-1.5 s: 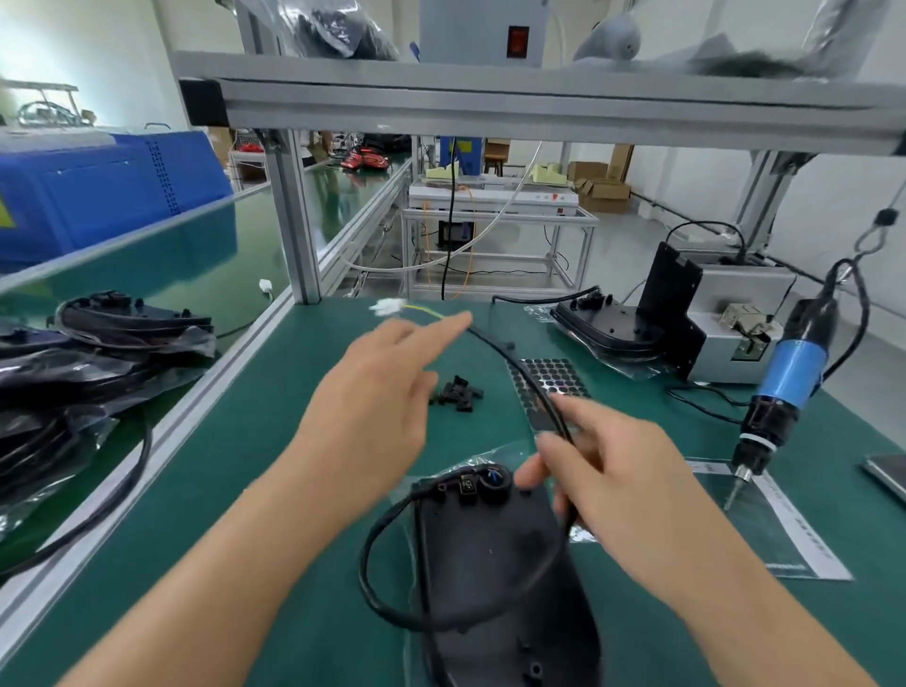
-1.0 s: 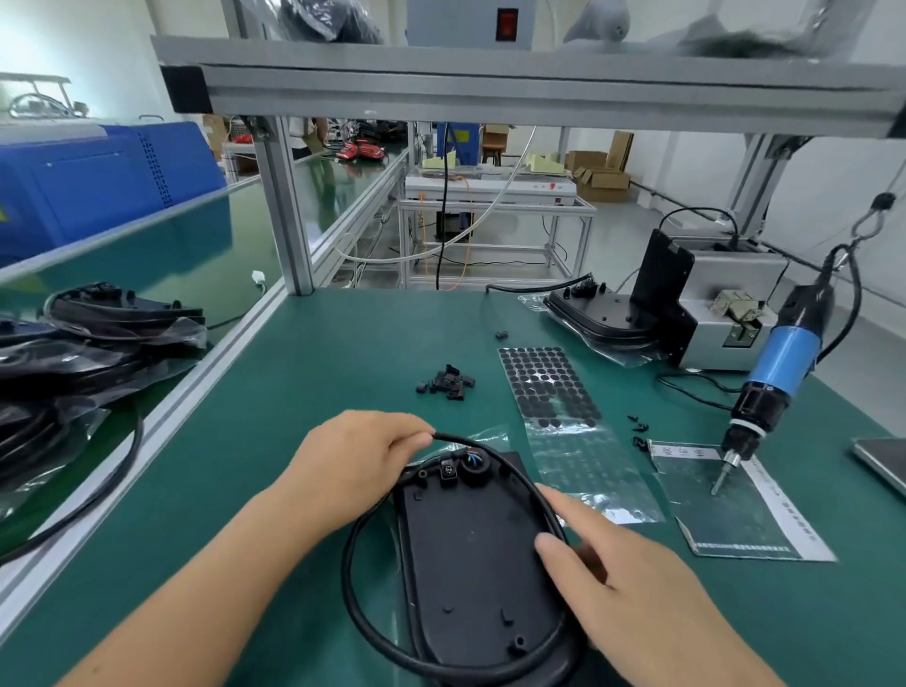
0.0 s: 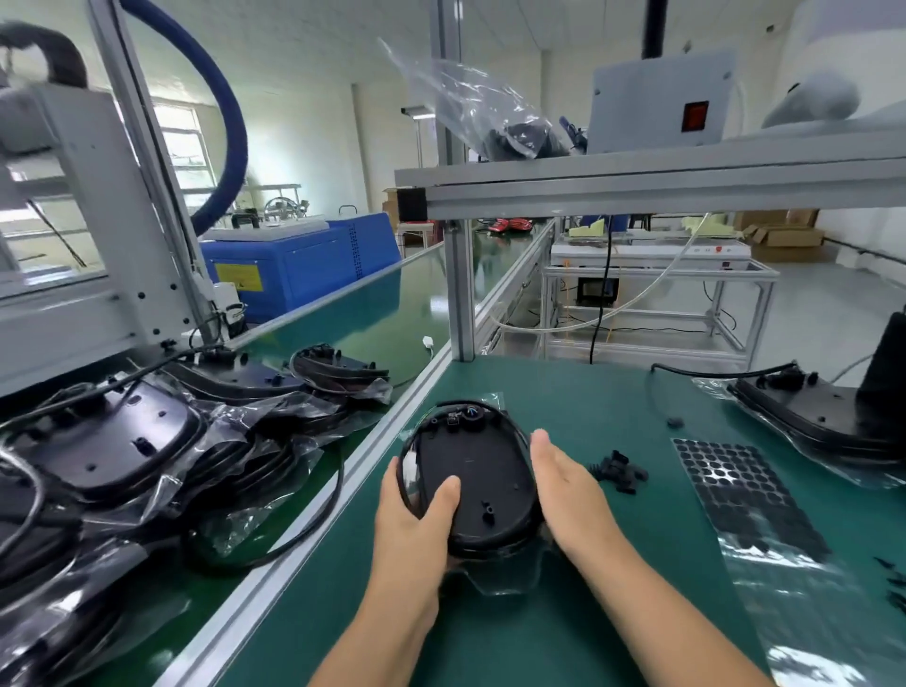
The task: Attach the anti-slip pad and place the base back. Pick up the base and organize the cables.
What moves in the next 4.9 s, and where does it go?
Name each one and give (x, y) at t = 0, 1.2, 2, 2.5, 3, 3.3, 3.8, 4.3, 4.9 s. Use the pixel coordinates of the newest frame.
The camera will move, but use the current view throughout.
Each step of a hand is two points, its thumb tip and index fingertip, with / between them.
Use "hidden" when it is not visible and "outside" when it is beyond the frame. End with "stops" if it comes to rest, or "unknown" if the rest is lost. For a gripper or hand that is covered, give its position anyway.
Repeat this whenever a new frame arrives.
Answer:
black oval base with cable: (474, 479) (128, 364) (129, 373) hidden hidden hidden hidden hidden hidden
black oval base with cable: (814, 411) (814, 411) (814, 411) (814, 411) (832, 395) (805, 360) (732, 419) (687, 540) (687, 590)
left hand: (459, 478)/(419, 446) (102, 361)/(32, 383) (357, 335)/(353, 322) (742, 415)/(739, 428) (859, 400)/(833, 426) (801, 367)/(792, 387) (692, 405)/(696, 451) (569, 329)/(581, 334) unknown
right hand: (534, 431)/(515, 438) (522, 469)/(499, 476) (566, 441)/(546, 448) (867, 450)/(830, 444) outside/(882, 448) outside/(872, 445) (756, 424)/(745, 425) (740, 568)/(743, 532) unknown

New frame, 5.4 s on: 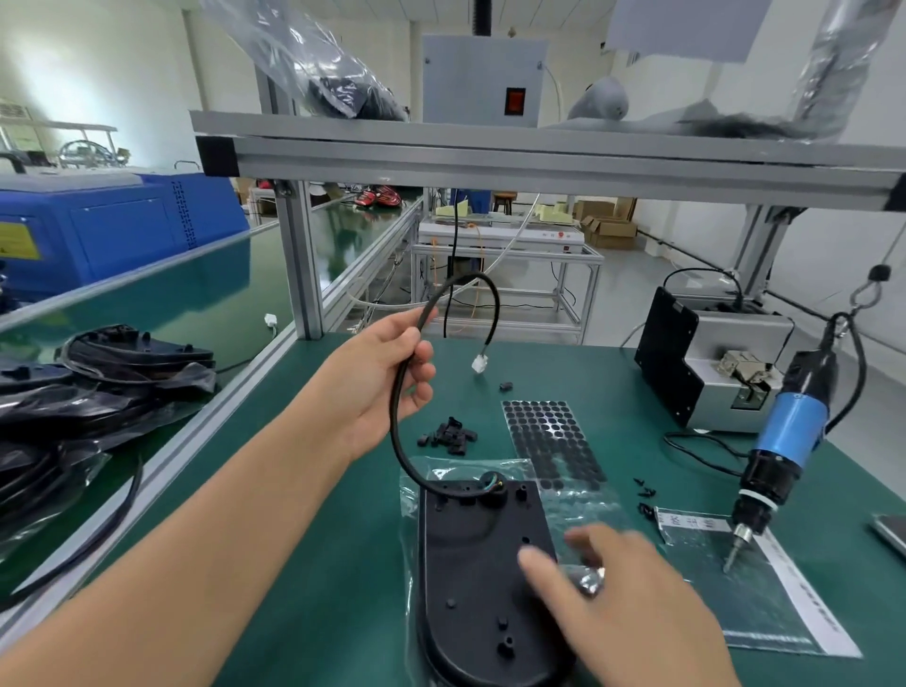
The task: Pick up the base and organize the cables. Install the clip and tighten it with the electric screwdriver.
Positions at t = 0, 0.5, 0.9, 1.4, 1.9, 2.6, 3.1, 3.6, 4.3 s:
black oval base with cable: (484, 584) (486, 587) (477, 605) (507, 562) (510, 569) (474, 572) (479, 605) (482, 605) (484, 611)
left hand: (419, 332)/(440, 313) (434, 405)/(462, 391) (435, 297)/(449, 341) (361, 309)/(370, 310) (314, 358)/(327, 351) (342, 407)/(337, 419) (412, 431)/(402, 423) (428, 433)/(425, 424) (443, 458)/(458, 473)
right hand: (508, 536)/(541, 531) (495, 291)/(469, 308) (395, 368)/(379, 396) (307, 420)/(308, 488) (249, 482)/(310, 553) (417, 654)/(403, 529) (476, 468)/(465, 490) (498, 503)/(471, 494) (464, 489)/(473, 496)

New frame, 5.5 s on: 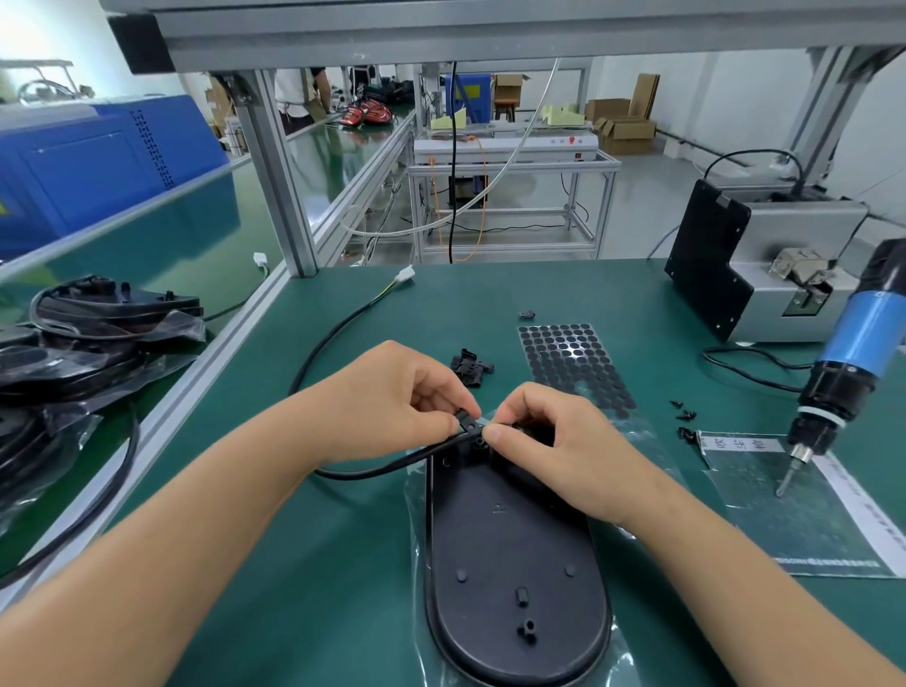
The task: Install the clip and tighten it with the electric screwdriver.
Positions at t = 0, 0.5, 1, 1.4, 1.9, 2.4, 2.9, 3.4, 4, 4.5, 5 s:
black oval base with cable: (514, 550) (513, 550) (523, 556) (523, 558) (619, 569) stops
blue electric screwdriver: (866, 333) (866, 333) (866, 333) (866, 333) (866, 333) (892, 319) (835, 325) (808, 289) (841, 290) (812, 295) (801, 274)
small black cable clip: (467, 421) (480, 428) (482, 432) (484, 437) hidden hidden hidden hidden hidden hidden hidden
small black screw: hidden hidden hidden hidden hidden hidden (684, 417) (632, 418) (641, 410) (623, 414) (624, 430)
left hand: (454, 421)/(480, 419) (472, 418)/(508, 412) (469, 431)/(493, 416) (477, 432)/(488, 429) (626, 357)/(631, 361) (667, 397)/(676, 399) (675, 403)/(676, 401) (615, 419)/(635, 414) (629, 419)/(649, 395) (618, 415)/(647, 372) (623, 439)/(638, 385)
right hand: (480, 429)/(494, 435) (495, 428)/(493, 433) (492, 421)/(498, 429) (489, 426)/(503, 430) (678, 332)/(664, 349) (903, 334)/(881, 337) (832, 329)/(825, 349) (789, 292)/(758, 294) (817, 287)/(781, 284) (784, 288)/(751, 293) (776, 275)/(760, 268)

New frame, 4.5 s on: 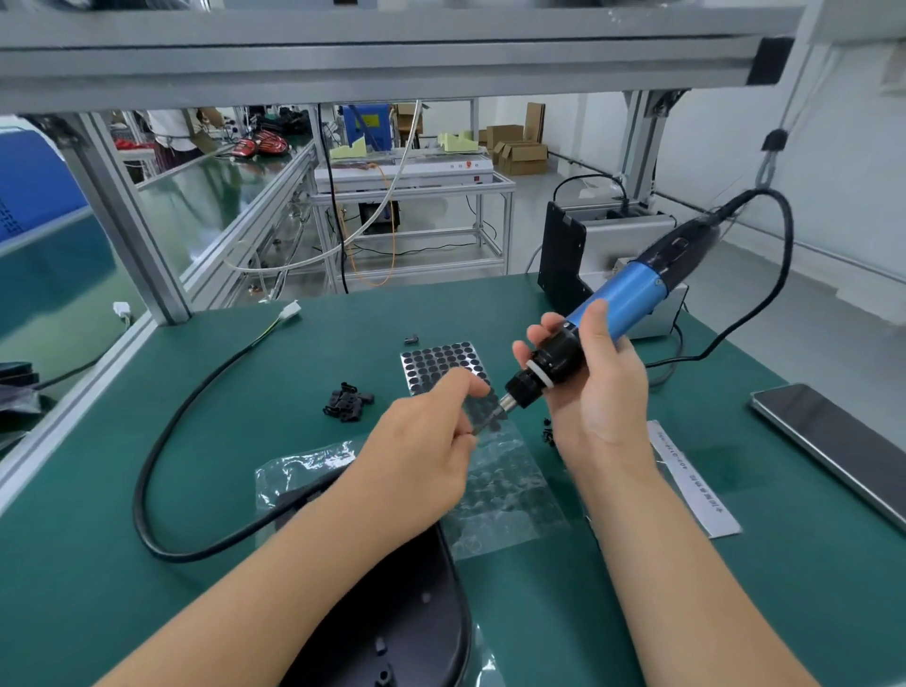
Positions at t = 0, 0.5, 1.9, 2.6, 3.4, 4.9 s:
black oval base with cable: (396, 595) (396, 595) (332, 588) (348, 589) (349, 591) (373, 590)
blue electric screwdriver: (620, 302) (599, 287) (438, 264) (355, 290) (295, 291) (293, 299)
small black screw: (476, 431) (468, 448) (325, 472) (268, 484) (260, 486) hidden
left hand: (473, 432)/(492, 388) (470, 456)/(475, 403) (324, 467)/(320, 481) (331, 466)/(315, 487) (333, 463)/(314, 488) (335, 469)/(322, 485)
right hand: (590, 299)/(570, 306) (572, 291)/(562, 285) (408, 282)/(408, 286) (322, 312)/(335, 304) (256, 319)/(280, 308) (227, 332)/(265, 334)

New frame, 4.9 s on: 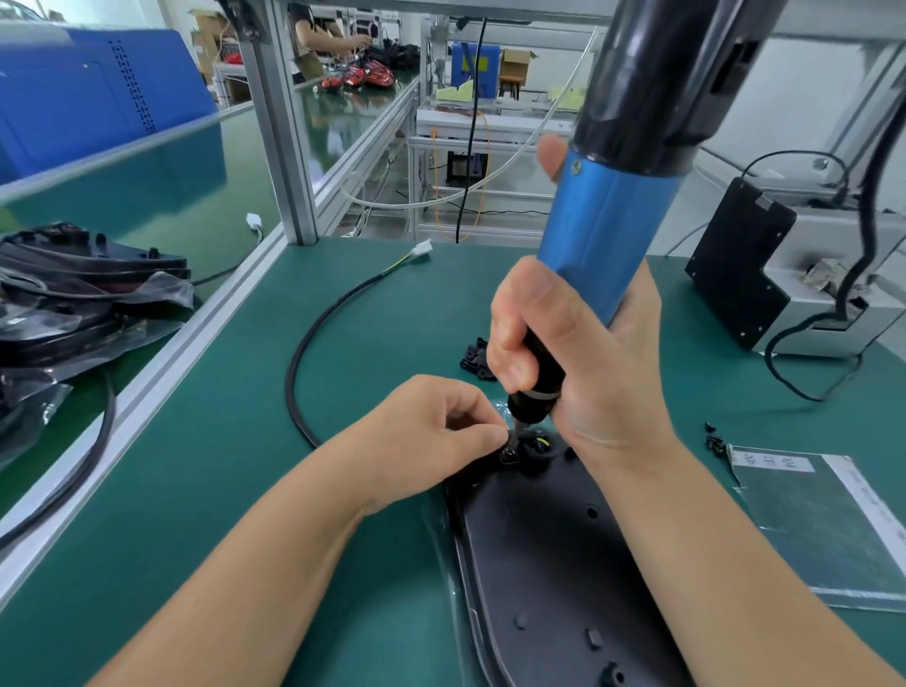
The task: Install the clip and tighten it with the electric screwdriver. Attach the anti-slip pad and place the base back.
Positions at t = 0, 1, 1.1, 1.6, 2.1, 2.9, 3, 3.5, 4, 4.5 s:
black oval base with cable: (559, 574) (520, 597) (518, 596) (504, 592) (515, 580) stops
blue electric screwdriver: (602, 238) (771, 252) (774, 280) outside outside (901, 361) stops
small black cable clip: (508, 452) (494, 474) (493, 469) (498, 470) hidden hidden hidden hidden hidden hidden
left hand: (505, 431)/(502, 448) (498, 473)/(505, 461) (496, 491)/(508, 464) (493, 496)/(516, 455) (618, 436)/(588, 360) (606, 410)/(591, 393) (603, 407)/(591, 399) (599, 405)/(589, 386) stops
right hand: (504, 264)/(500, 274) (718, 219)/(714, 258) (730, 252)/(725, 283) (869, 305)/(864, 329) (868, 340)/(865, 362) (605, 396)/(602, 385) (608, 398)/(603, 387) (611, 393)/(612, 394) (614, 394)/(622, 395) (621, 397)/(627, 400)

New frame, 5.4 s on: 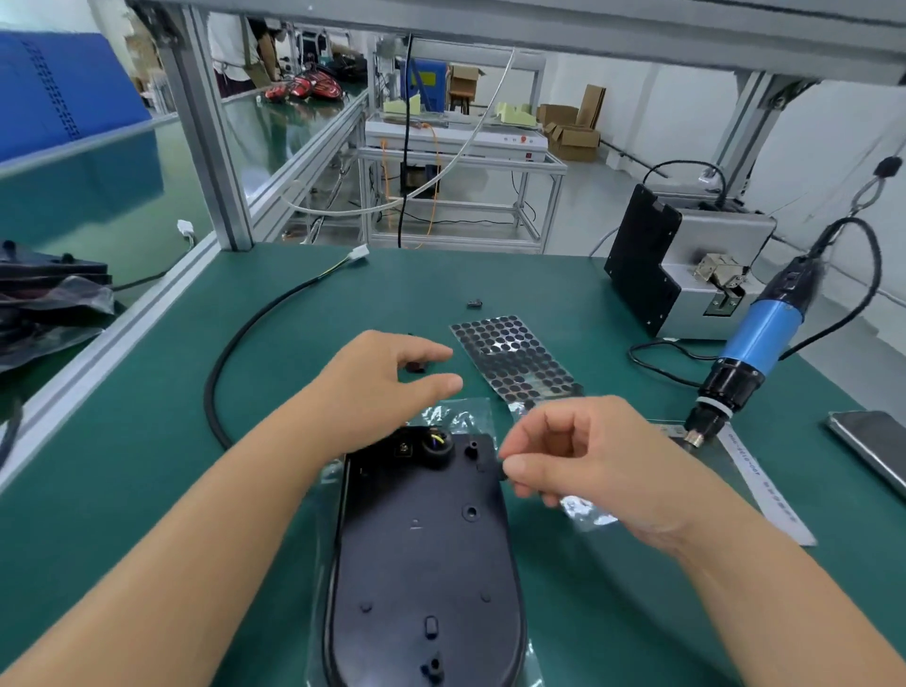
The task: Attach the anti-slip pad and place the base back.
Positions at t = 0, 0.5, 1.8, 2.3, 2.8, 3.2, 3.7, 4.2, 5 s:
black oval base with cable: (422, 564) (431, 570) (434, 572) (436, 572) (437, 571) (435, 570) (433, 572) (432, 565) (433, 588)
round black anti-slip pad: (501, 472) (472, 507) (470, 507) (468, 510) (468, 505) (466, 504) hidden hidden hidden
left hand: (459, 381)/(457, 351) (447, 389)/(447, 355) (445, 386)/(449, 357) (445, 386)/(448, 362) (443, 385)/(449, 364) (445, 383)/(451, 367) (444, 381)/(452, 372) (370, 330)/(369, 311) (323, 336)/(310, 344)
right hand: (501, 470)/(505, 465) (472, 497)/(474, 509) (468, 499)/(461, 503) (467, 504)/(458, 508) (467, 504)/(458, 503) (465, 507)/(459, 510) (461, 503)/(481, 472) (462, 494)/(489, 479) (450, 367)/(438, 396)

